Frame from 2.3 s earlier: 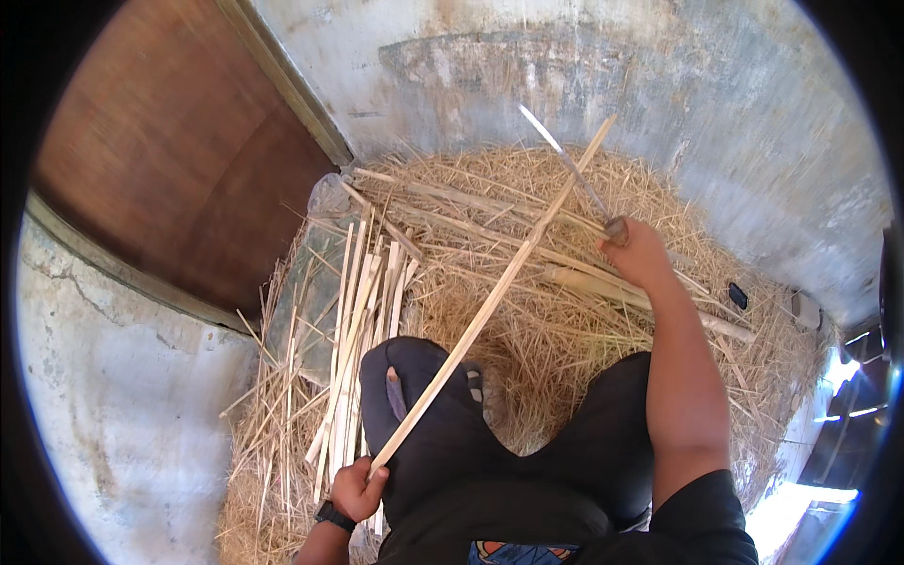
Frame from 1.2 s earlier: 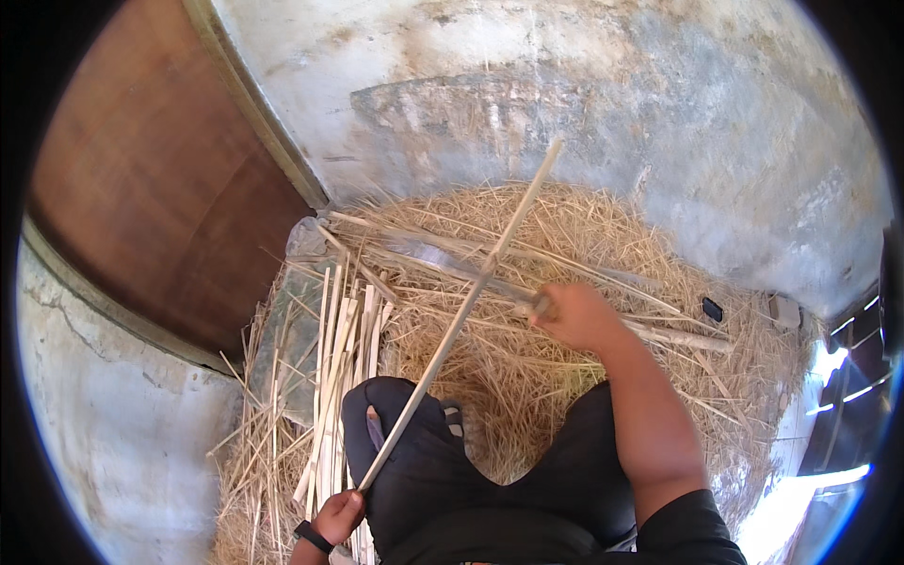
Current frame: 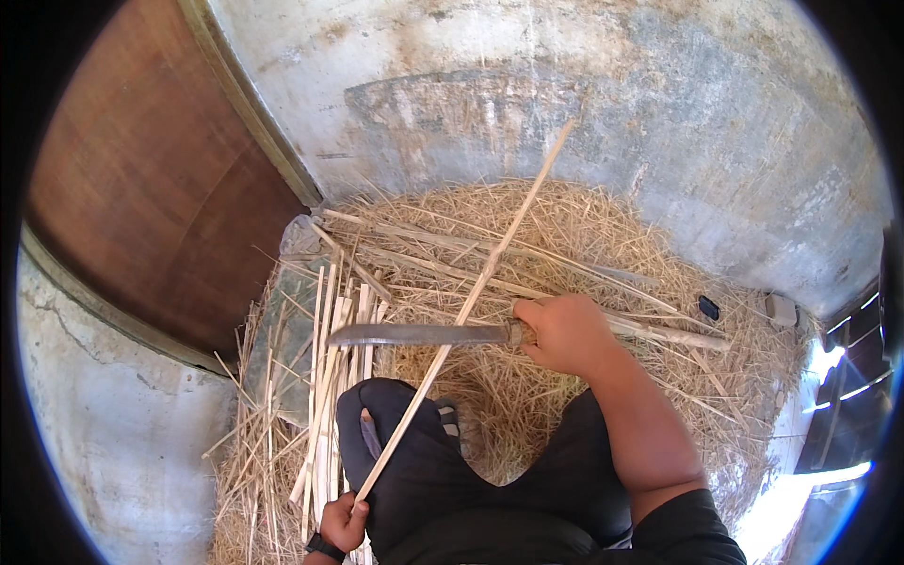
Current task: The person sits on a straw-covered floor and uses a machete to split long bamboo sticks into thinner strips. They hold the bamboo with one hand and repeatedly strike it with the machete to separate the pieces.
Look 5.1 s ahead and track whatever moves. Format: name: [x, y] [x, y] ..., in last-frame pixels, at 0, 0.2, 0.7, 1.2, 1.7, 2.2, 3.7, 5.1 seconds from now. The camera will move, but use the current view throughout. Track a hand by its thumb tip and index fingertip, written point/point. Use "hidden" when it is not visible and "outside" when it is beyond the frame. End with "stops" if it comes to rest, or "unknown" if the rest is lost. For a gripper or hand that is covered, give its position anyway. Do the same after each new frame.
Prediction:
machete with wooden handle: [438, 335] [518, 236] [508, 231] [506, 236] [507, 239] [471, 292] [433, 382] [510, 207]
right hand: [519, 339]/[532, 315] [546, 301]/[557, 282] [557, 298]/[568, 277] [557, 305]/[565, 291] [558, 314]/[563, 296] [546, 337]/[550, 318] [519, 365]/[514, 347] [549, 284]/[556, 272]

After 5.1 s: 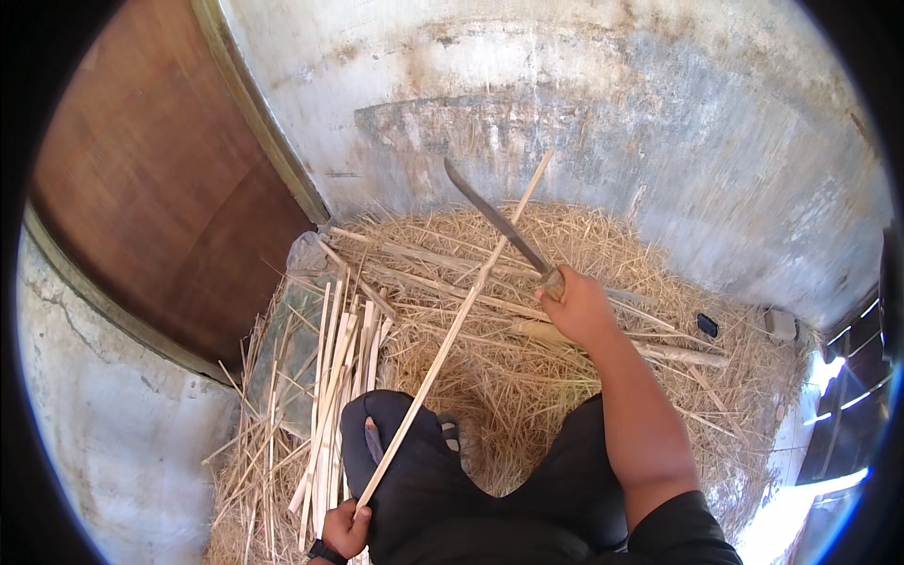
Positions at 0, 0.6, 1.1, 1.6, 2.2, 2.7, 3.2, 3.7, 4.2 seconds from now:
machete with wooden handle: [508, 230] [511, 239] [457, 335] [417, 413] [414, 417] [430, 381] [458, 311] [491, 270] [524, 241]
right hand: [546, 304]/[552, 292] [535, 310]/[544, 295] [514, 354]/[517, 335] [499, 396]/[492, 376] [508, 390]/[496, 374] [510, 385]/[513, 364] [519, 361]/[526, 338] [529, 336]/[537, 319] [547, 313]/[554, 298]

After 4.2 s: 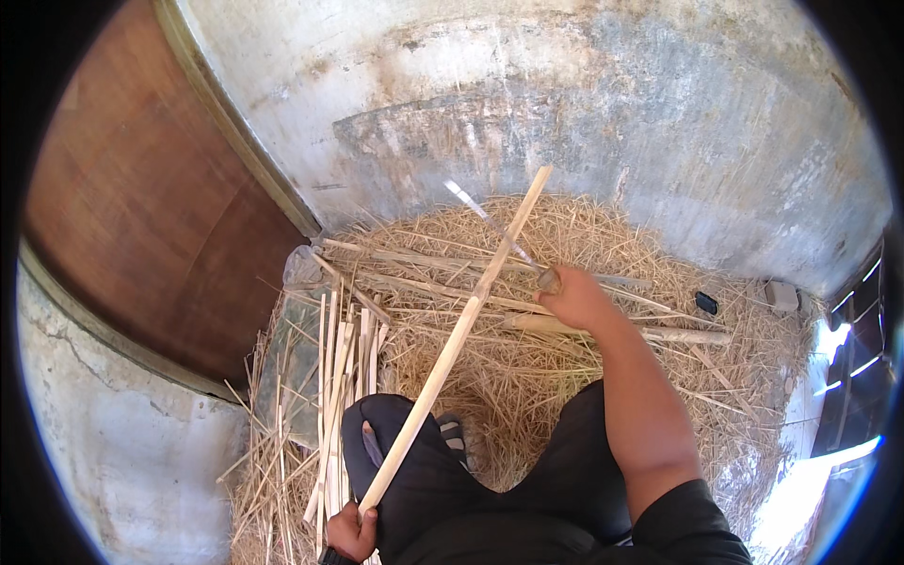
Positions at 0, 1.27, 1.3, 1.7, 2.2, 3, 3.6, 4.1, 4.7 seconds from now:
machete with wooden handle: [504, 236] [439, 336] [436, 351] [449, 306] [481, 269] [474, 297] [522, 234] [535, 231] [505, 242]
right hand: [533, 306]/[541, 290] [518, 353]/[519, 338] [516, 357]/[517, 342] [516, 347]/[524, 328] [528, 327]/[539, 312] [532, 338]/[539, 319] [541, 309]/[553, 293] [542, 308]/[551, 304] [542, 308]/[547, 297]

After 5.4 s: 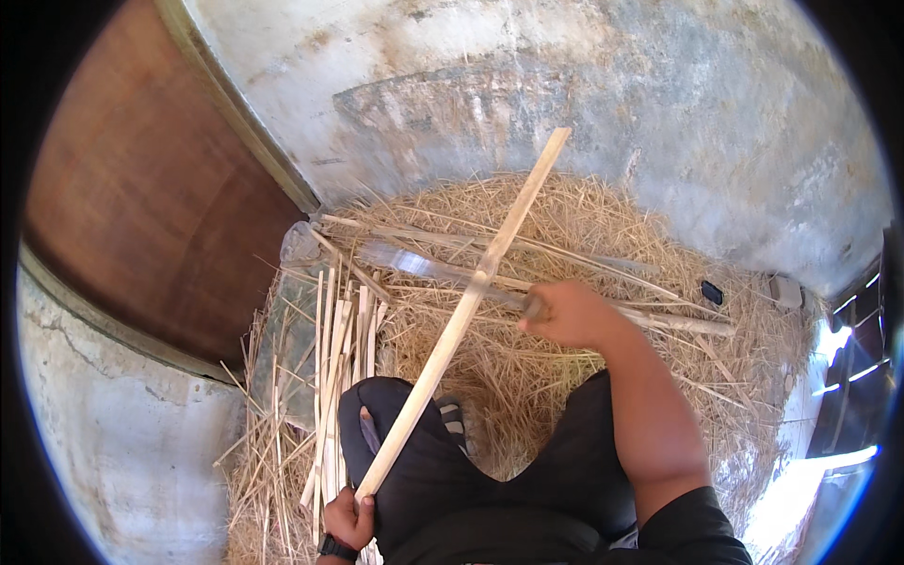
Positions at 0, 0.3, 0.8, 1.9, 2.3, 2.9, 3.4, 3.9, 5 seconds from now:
machete with wooden handle: [462, 280] [509, 230] [471, 277] [517, 222] [454, 334] [506, 245] [472, 282] [449, 350] [438, 359]
right hand: [523, 329]/[535, 310] [542, 301]/[554, 283] [540, 325]/[549, 303] [547, 299]/[558, 284] [526, 346]/[528, 323] [547, 301]/[553, 281] [540, 322]/[543, 304] [529, 351]/[525, 328] [525, 356]/[526, 329]

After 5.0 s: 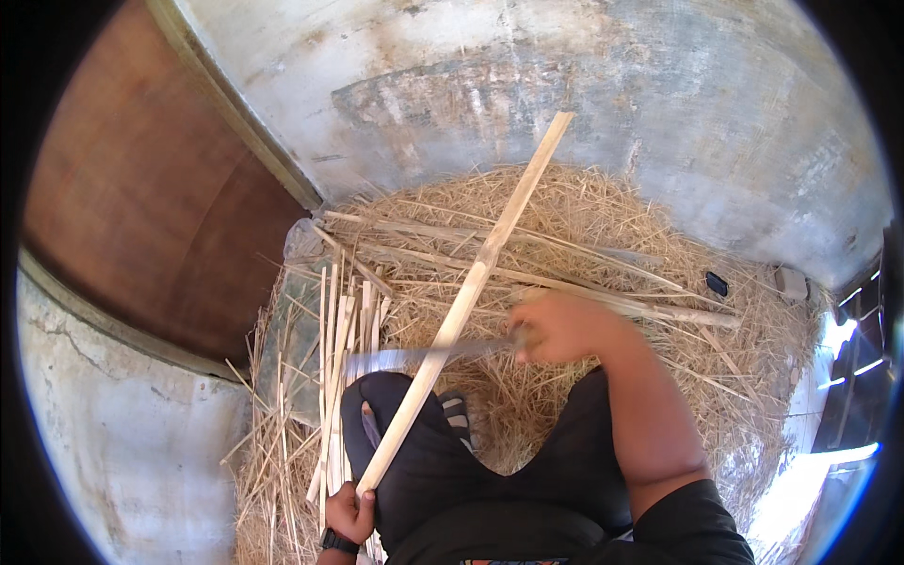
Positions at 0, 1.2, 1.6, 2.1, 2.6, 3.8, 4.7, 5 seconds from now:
machete with wooden handle: [441, 352] [524, 206] [444, 354] [455, 325] [447, 344] [500, 226] [479, 263] [440, 331]
right hand: [528, 348]/[529, 322] [554, 280]/[565, 270] [531, 348]/[528, 326] [540, 330]/[543, 310] [533, 337]/[530, 318] [540, 298]/[550, 278] [538, 307]/[543, 289] [520, 348]/[524, 329]

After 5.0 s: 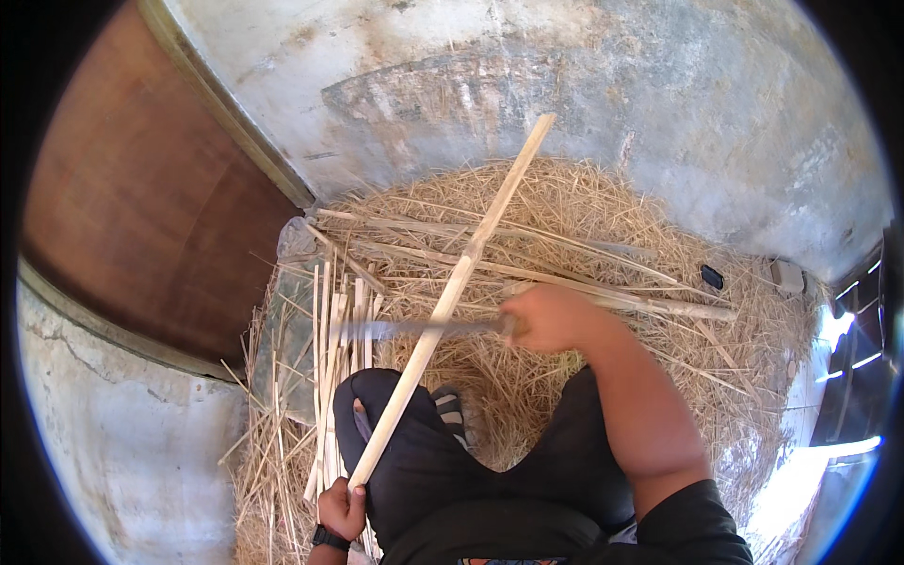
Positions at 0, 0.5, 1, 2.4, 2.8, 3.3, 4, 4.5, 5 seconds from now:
machete with wooden handle: [428, 328] [449, 290] [472, 260] [508, 217] [488, 235] [425, 355] [476, 237] [469, 249] [445, 322]
long pale bamboo strip: [449, 298] [452, 308] [447, 313] [452, 302] [449, 304] [452, 304] [453, 316] [459, 317] [466, 313]
right hand: [509, 344]/[513, 324] [521, 324]/[523, 301] [539, 306]/[541, 285] [536, 282]/[544, 266] [533, 291]/[537, 276] [508, 341]/[511, 319] [531, 297]/[540, 281] [528, 304]/[538, 283] [512, 338]/[516, 313]

